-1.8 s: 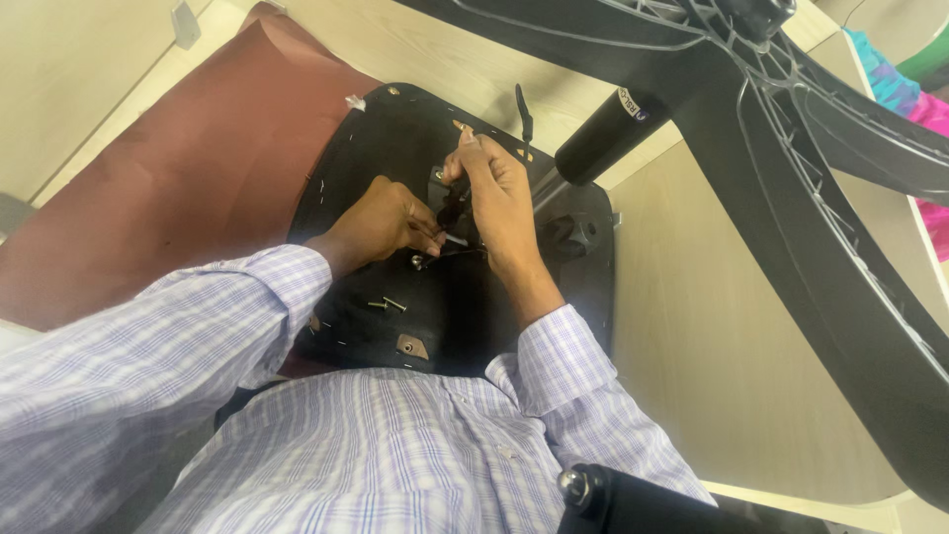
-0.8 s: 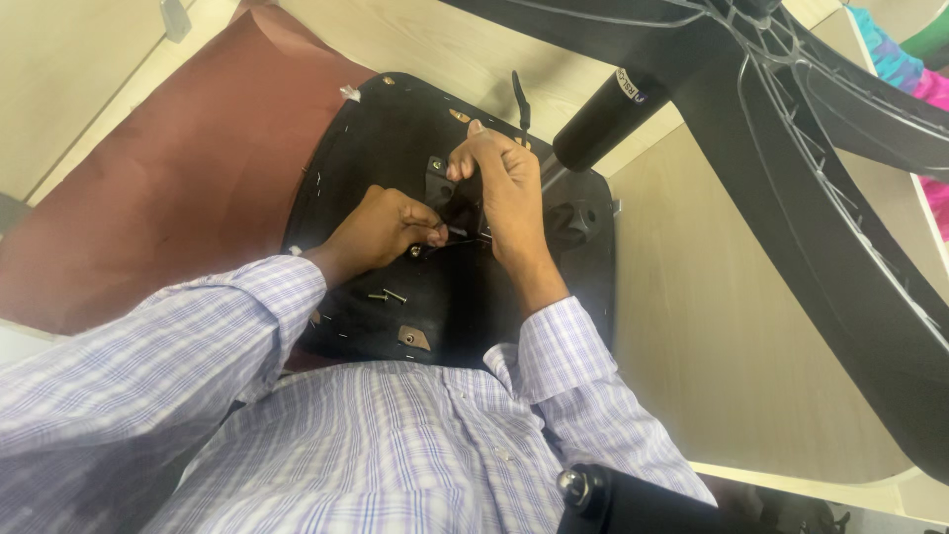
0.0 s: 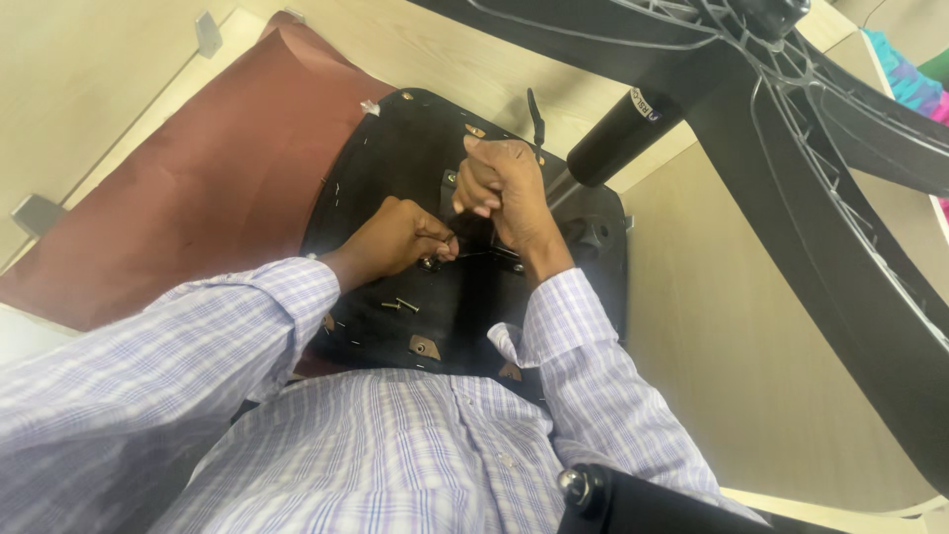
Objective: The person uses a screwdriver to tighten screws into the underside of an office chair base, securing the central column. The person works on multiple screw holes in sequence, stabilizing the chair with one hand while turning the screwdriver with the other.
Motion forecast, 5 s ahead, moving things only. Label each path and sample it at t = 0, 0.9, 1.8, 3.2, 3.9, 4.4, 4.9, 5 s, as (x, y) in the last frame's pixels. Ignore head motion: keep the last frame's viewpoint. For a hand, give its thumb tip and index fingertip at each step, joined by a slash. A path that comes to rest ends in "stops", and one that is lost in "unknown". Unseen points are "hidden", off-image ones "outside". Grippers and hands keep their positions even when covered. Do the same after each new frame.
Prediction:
black-handled screwdriver: (467, 221) (474, 213) (475, 210) (470, 203) (461, 195) (463, 200) stops
left hand: (445, 251)/(451, 249) (469, 224)/(476, 216) (467, 227)/(482, 231) (465, 224)/(467, 205) (449, 217)/(449, 205) (457, 221)/(454, 208) (461, 228)/(457, 220) (458, 228)/(454, 219)
right hand: (472, 133)/(506, 186) (502, 128)/(504, 183) (509, 138)/(499, 182) (484, 142)/(471, 166) (480, 127)/(462, 164) (461, 113)/(481, 167) (468, 126)/(504, 177) (465, 121)/(499, 175)

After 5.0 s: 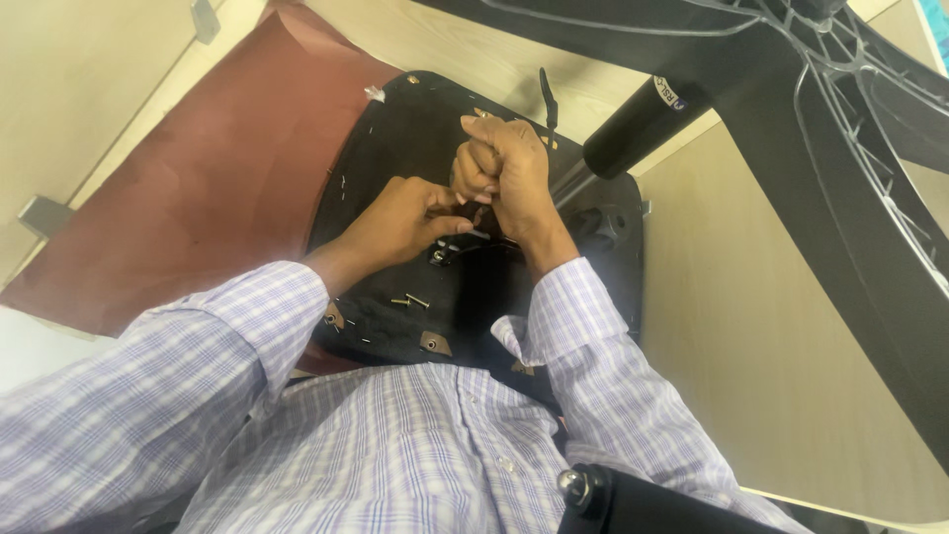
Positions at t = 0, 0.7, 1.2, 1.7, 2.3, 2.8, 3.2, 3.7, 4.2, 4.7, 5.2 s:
black-handled screwdriver: (473, 206) (478, 209) (477, 209) (477, 217) (482, 218) (487, 213) (491, 215) (486, 214) (486, 214) (480, 210) (491, 225)
left hand: (468, 227)/(464, 217) (472, 220)/(478, 216) (464, 218)/(469, 217) (464, 227)/(472, 230) (473, 223)/(488, 225) (475, 228)/(491, 218) (481, 230)/(498, 220) (474, 218)/(493, 212) (471, 226)/(484, 218) (474, 233)/(477, 210) (485, 241)/(488, 234)
right hand: (474, 117)/(511, 174) (508, 113)/(535, 175) (508, 130)/(498, 182) (511, 141)/(494, 193) (494, 120)/(516, 186) (511, 130)/(505, 192) (516, 127)/(535, 189) (513, 125)/(530, 191) (520, 129)/(513, 192) (504, 141)/(492, 187) (528, 146)/(544, 212)

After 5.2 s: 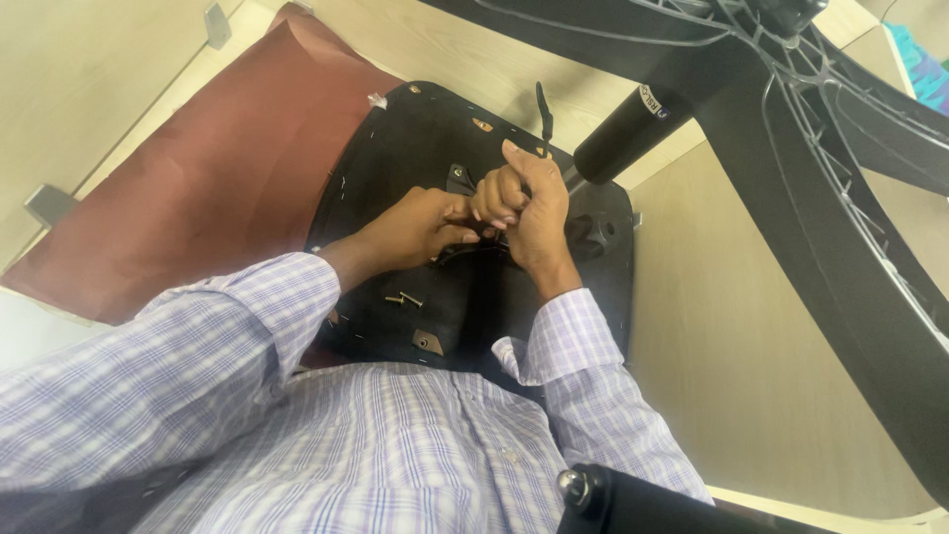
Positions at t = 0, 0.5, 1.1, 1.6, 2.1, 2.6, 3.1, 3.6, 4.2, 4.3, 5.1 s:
black-handled screwdriver: (483, 220) (480, 211) (475, 205) (468, 212) (463, 208) (480, 219) (488, 218) (488, 218) (482, 213) (478, 206) (480, 219)
left hand: (478, 236)/(481, 231) (469, 230)/(473, 221) (467, 220)/(474, 220) (457, 230)/(457, 230) (455, 229)/(459, 225) (468, 236)/(483, 228) (475, 240)/(481, 233) (477, 241)/(483, 228) (473, 233)/(473, 208) (467, 229)/(462, 218) (472, 232)/(481, 237)
right hand: (519, 143)/(534, 207) (512, 138)/(500, 196) (495, 120)/(506, 173) (492, 126)/(492, 192) (484, 151)/(471, 189) (527, 144)/(502, 207) (541, 139)/(536, 207) (527, 135)/(533, 199) (512, 129)/(511, 187) (520, 125)/(506, 177) (515, 135)/(513, 202)

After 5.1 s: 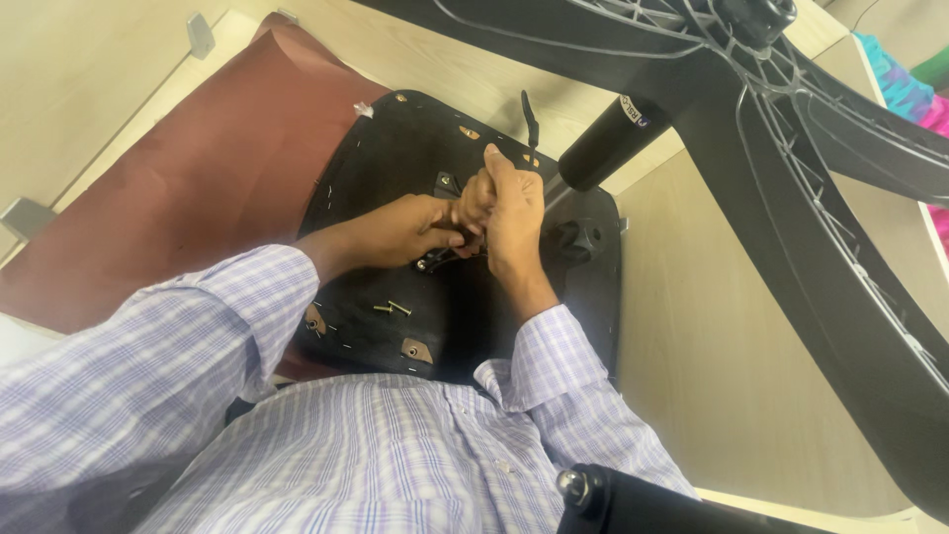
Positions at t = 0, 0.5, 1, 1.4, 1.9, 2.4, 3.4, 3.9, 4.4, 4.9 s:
black-handled screwdriver: (467, 228) (470, 227) (472, 226) (467, 228) (463, 228) (462, 226) (462, 226) (460, 226) (462, 225) (447, 238)
left hand: (460, 242)/(470, 247) (459, 246)/(477, 252) (417, 273)/(420, 255) (420, 276)/(419, 255) (417, 274)/(421, 256) (419, 267)/(426, 255) (441, 244)/(468, 236) (442, 243)/(469, 234) (446, 247)/(456, 246) (440, 215)/(447, 228)
right hand: (500, 147)/(499, 212) (495, 155)/(481, 205) (523, 149)/(500, 203) (507, 146)/(490, 206) (506, 154)/(485, 215) (497, 148)/(485, 213) (505, 141)/(484, 207) (496, 139)/(473, 205) (492, 152)/(488, 195) (487, 154)/(473, 207)

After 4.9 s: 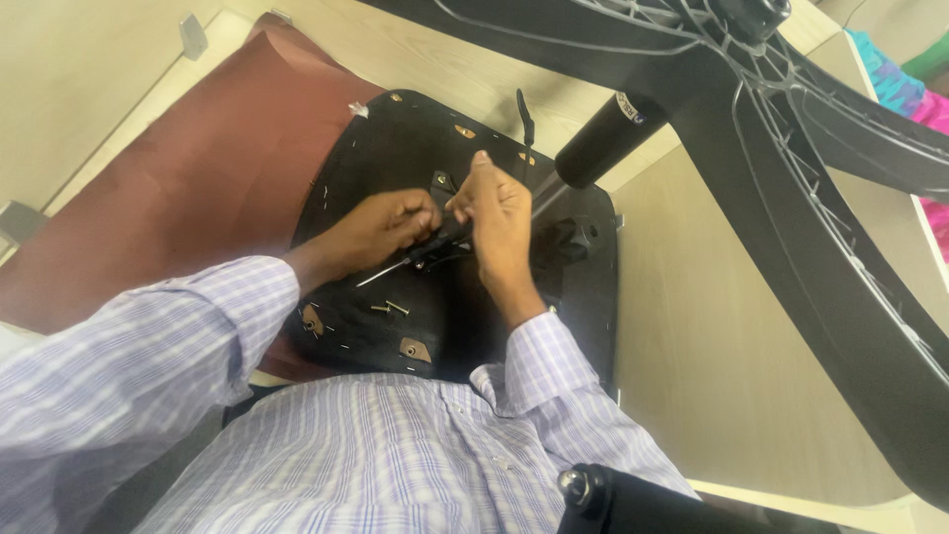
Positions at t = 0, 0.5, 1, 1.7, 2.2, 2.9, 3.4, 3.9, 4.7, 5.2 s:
black-handled screwdriver: (445, 236) (470, 221) (471, 214) (462, 221) (452, 213) (453, 217) (447, 221) (449, 215) (454, 201) (454, 218)
left hand: (437, 213)/(443, 227) (454, 245)/(469, 244) (461, 231)/(477, 227) (456, 235)/(471, 233) (440, 225)/(453, 221) (443, 229)/(459, 227) (439, 235)/(450, 232) (450, 229)/(462, 228) (445, 223)/(460, 218) (452, 231)/(465, 220)
right hand: (484, 151)/(470, 205) (523, 144)/(509, 176) (517, 130)/(497, 187) (496, 137)/(488, 201) (465, 137)/(453, 175) (469, 138)/(465, 186) (459, 150)/(456, 196) (454, 127)/(476, 181) (464, 139)/(466, 185) (482, 125)/(509, 183)

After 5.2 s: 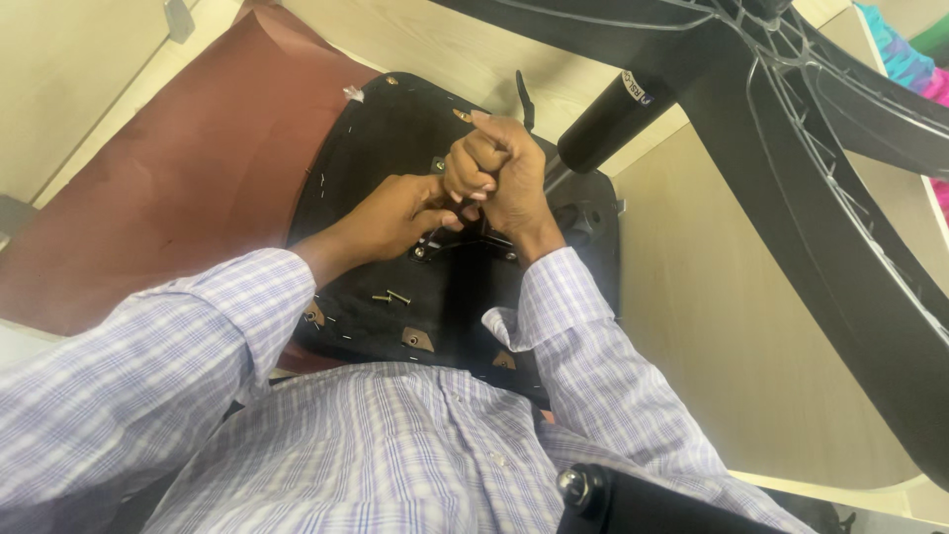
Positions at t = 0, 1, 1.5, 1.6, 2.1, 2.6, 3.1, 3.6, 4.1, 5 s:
black-handled screwdriver: (457, 205) (465, 201) (467, 190) (466, 198) (467, 207) (464, 208) (470, 207) (467, 195) (468, 197) (496, 200)
left hand: (454, 218)/(467, 207) (471, 218)/(460, 198) (464, 213)/(473, 197) (464, 222)/(463, 200) (466, 228)/(475, 210) (459, 216)/(468, 213) (460, 216)/(472, 212) (457, 207)/(470, 191) (460, 208)/(469, 199) (419, 276)/(428, 238)
right hand: (486, 108)/(514, 168) (483, 118)/(481, 178) (488, 113)/(480, 157) (484, 125)/(482, 170) (471, 131)/(473, 174) (476, 134)/(475, 182) (493, 130)/(485, 177) (486, 124)/(478, 164) (485, 125)/(477, 166) (550, 132)/(531, 165)

